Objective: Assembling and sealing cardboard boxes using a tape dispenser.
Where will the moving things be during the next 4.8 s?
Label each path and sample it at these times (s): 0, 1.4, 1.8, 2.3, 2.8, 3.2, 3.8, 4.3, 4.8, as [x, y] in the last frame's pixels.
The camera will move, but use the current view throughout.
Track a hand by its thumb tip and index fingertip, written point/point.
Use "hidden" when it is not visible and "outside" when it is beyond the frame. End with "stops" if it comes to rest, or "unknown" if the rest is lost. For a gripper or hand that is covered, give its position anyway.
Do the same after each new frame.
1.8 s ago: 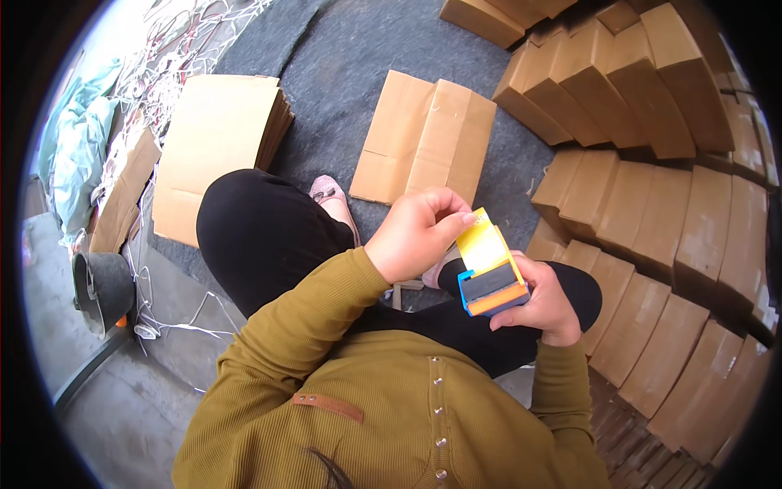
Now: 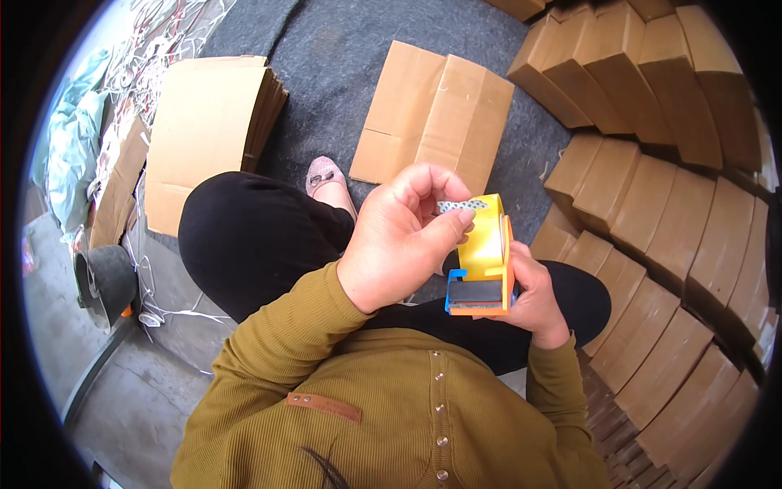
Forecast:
blue and orange tape dispenser with yellow tape roll: [481, 259] [493, 247] [488, 250] [497, 242] [506, 235] [501, 235] [502, 243] [518, 237] [508, 237]
left hand: [474, 217]/[468, 200] [451, 287]/[428, 302] [461, 363]/[461, 362] [465, 371]/[470, 362] [453, 349]/[449, 353] [450, 348]/[458, 347] [451, 369]/[468, 368] [447, 348]/[467, 344] [456, 308]/[481, 286]
right hand: [470, 311]/[480, 259] [466, 283]/[485, 241] [463, 275]/[479, 242] [470, 262]/[487, 236] [472, 250]/[491, 224] [471, 254]/[494, 226] [480, 260]/[501, 234] [484, 258]/[518, 229] [483, 266]/[511, 241]

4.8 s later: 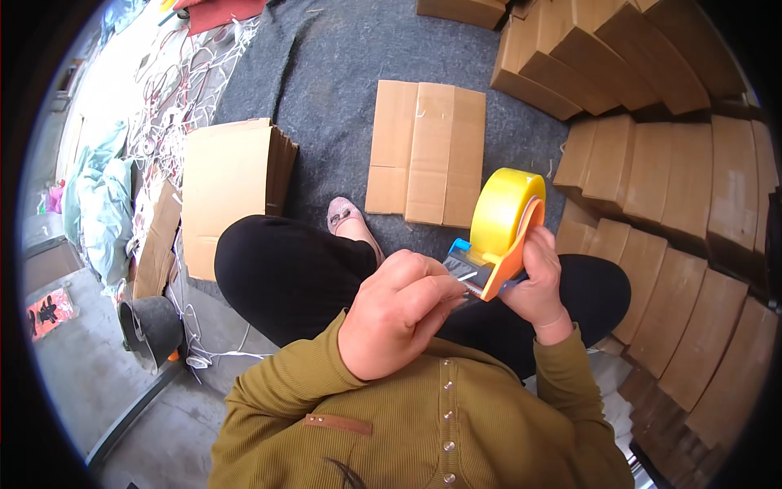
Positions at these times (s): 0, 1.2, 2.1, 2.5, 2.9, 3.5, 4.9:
blue and orange tape dispenser with yellow tape roll: [501, 235] [502, 303] [528, 301] [515, 285] [521, 279] [526, 255] [499, 253]
left hand: [449, 304]/[461, 277] [477, 189]/[467, 196] [485, 168]/[495, 193] [455, 175]/[455, 186] [474, 186]/[476, 178] [486, 262]/[497, 205] [475, 244]/[469, 205]
right hand: [485, 267]/[503, 238] [554, 287]/[499, 258] [557, 272]/[500, 253] [580, 291]/[522, 252] [597, 288]/[528, 260] [615, 267]/[536, 253] [526, 275]/[543, 217]

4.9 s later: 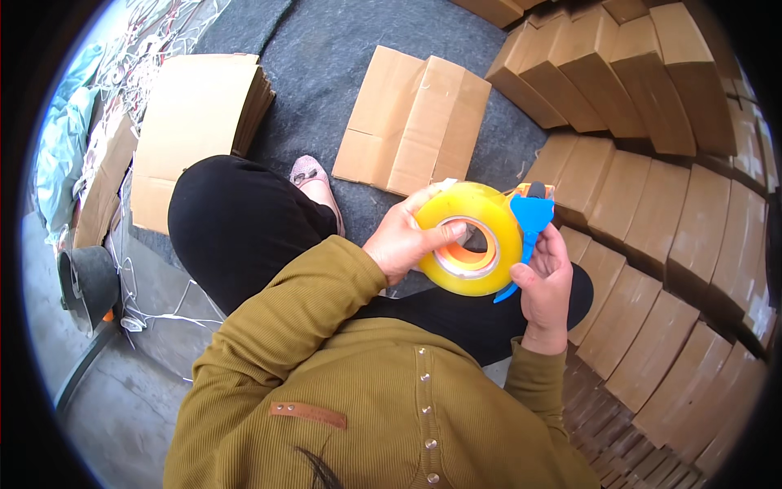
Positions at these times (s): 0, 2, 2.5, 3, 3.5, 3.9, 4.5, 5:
blue and orange tape dispenser with yellow tape roll: [484, 240] [473, 227] [482, 203] [506, 119] [463, 175] [443, 192] [447, 203] [444, 192]
left hand: [464, 227]/[458, 187] [492, 335]/[483, 324] [498, 373]/[543, 343] [491, 328]/[507, 299] [431, 149]/[458, 160] [440, 195]/[452, 172] [469, 236]/[464, 203] [470, 237]/[461, 204]
right hand: [512, 265]/[529, 212] [487, 245]/[518, 220] [471, 230]/[497, 205] [481, 150]/[531, 134] [446, 206]/[489, 185] [505, 240]/[511, 210] [489, 191]/[482, 190] [500, 159]/[484, 166]

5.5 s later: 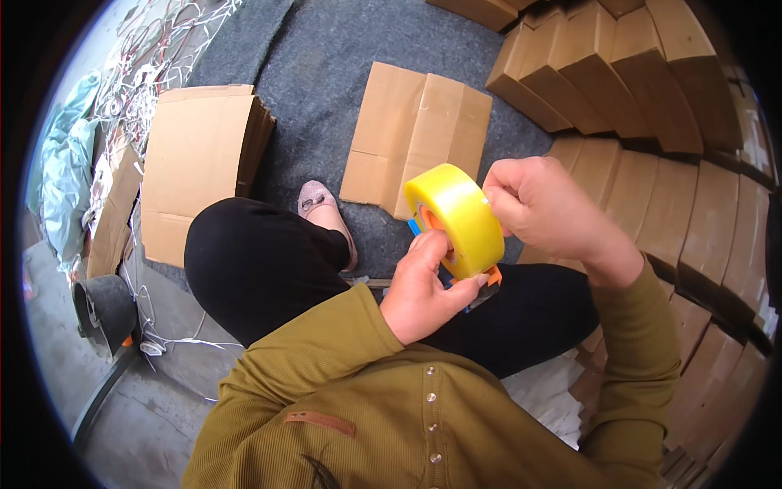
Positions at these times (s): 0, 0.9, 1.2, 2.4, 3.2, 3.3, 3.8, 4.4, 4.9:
blue and orange tape dispenser with yellow tape roll: [456, 230] [464, 243] [469, 247] [460, 225] [461, 231] [462, 231] [473, 246] [461, 217] [472, 232]
left hand: [480, 279]/[460, 255] [485, 285]/[465, 264] [480, 263]/[478, 242] [469, 242]/[463, 219] [467, 246]/[467, 219] [461, 240]/[464, 215] [455, 229]/[473, 227] [444, 217]/[452, 202] [430, 201]/[461, 208]
right hand: [493, 192]/[493, 200] [510, 196]/[503, 213] [549, 214]/[534, 221] [527, 327]/[519, 326] [574, 317]/[562, 320] [574, 317]/[562, 320] [545, 293]/[552, 265] [509, 234]/[507, 223] [481, 309]/[489, 230]

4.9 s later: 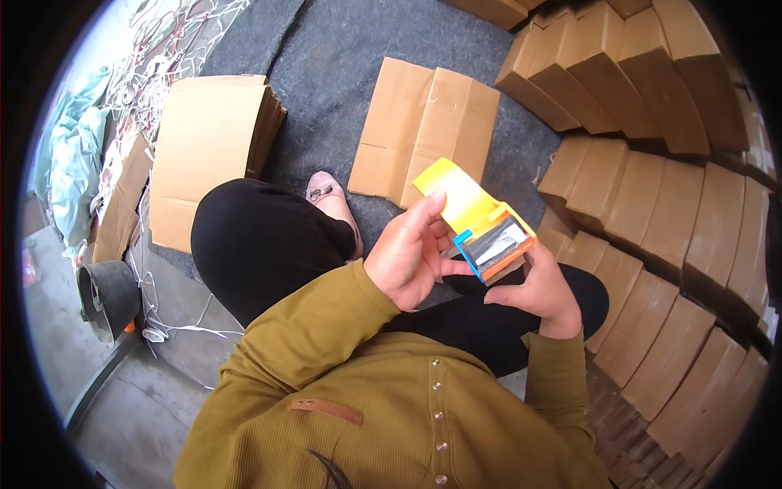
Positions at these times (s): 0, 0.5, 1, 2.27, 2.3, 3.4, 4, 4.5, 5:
blue and orange tape dispenser with yellow tape roll: [477, 221] [484, 224] [480, 236] [486, 263] [486, 263] [506, 266] [500, 236] [484, 213] [474, 209]
strip of clear tape: hidden [479, 237] [459, 226] [416, 180] [420, 184] [390, 203] [376, 175] [363, 165] [366, 172]
left hand: [435, 187]/[466, 197] [438, 176]/[475, 195] [424, 255]/[506, 181] [414, 162]/[411, 155] [413, 164]/[409, 158] [367, 175]/[360, 165] [345, 153]/[338, 144] [329, 143]/[322, 136] [332, 149]/[325, 145]
right hand: [484, 300]/[494, 221] [472, 281]/[479, 225] [475, 278]/[475, 233] [498, 313]/[490, 261] [500, 313]/[493, 261] [542, 286]/[522, 269] [528, 251]/[529, 242] [503, 220]/[514, 220] [492, 211]/[508, 215]

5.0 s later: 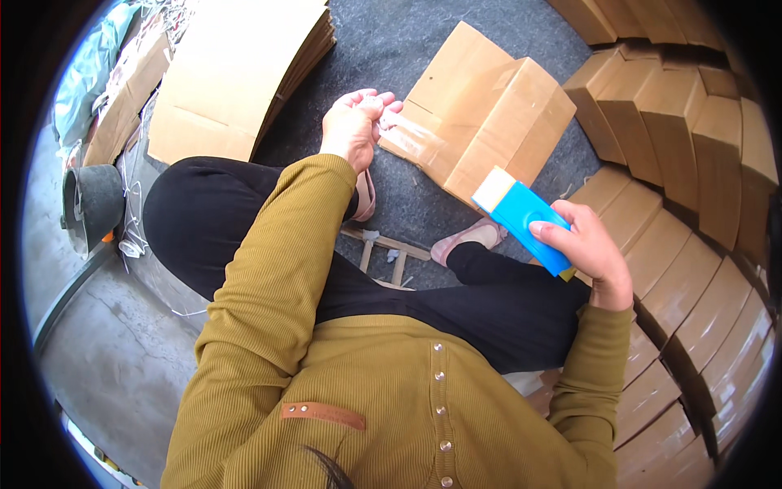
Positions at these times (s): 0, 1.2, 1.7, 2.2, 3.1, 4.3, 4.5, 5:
blue and orange tape dispenser with yellow tape roll: [525, 221] [521, 223] [526, 224] [527, 224] [505, 214] stops
strip of clear tape: [411, 134] [440, 155] [437, 161] [437, 156] [453, 161] [447, 157] [443, 156] [437, 156]
left hand: [382, 99]/[374, 91] [423, 130]/[421, 121] [421, 127]/[414, 115] [419, 129]/[411, 115] [423, 127]/[416, 119] [427, 127]/[425, 120] stops
right hand: [538, 229]/[549, 235] [535, 233]/[549, 239] [539, 235]/[550, 241] [541, 232]/[546, 222] [467, 172]/[466, 174] [458, 167]/[458, 143] [455, 175]/[458, 146] [452, 169]/[456, 140]

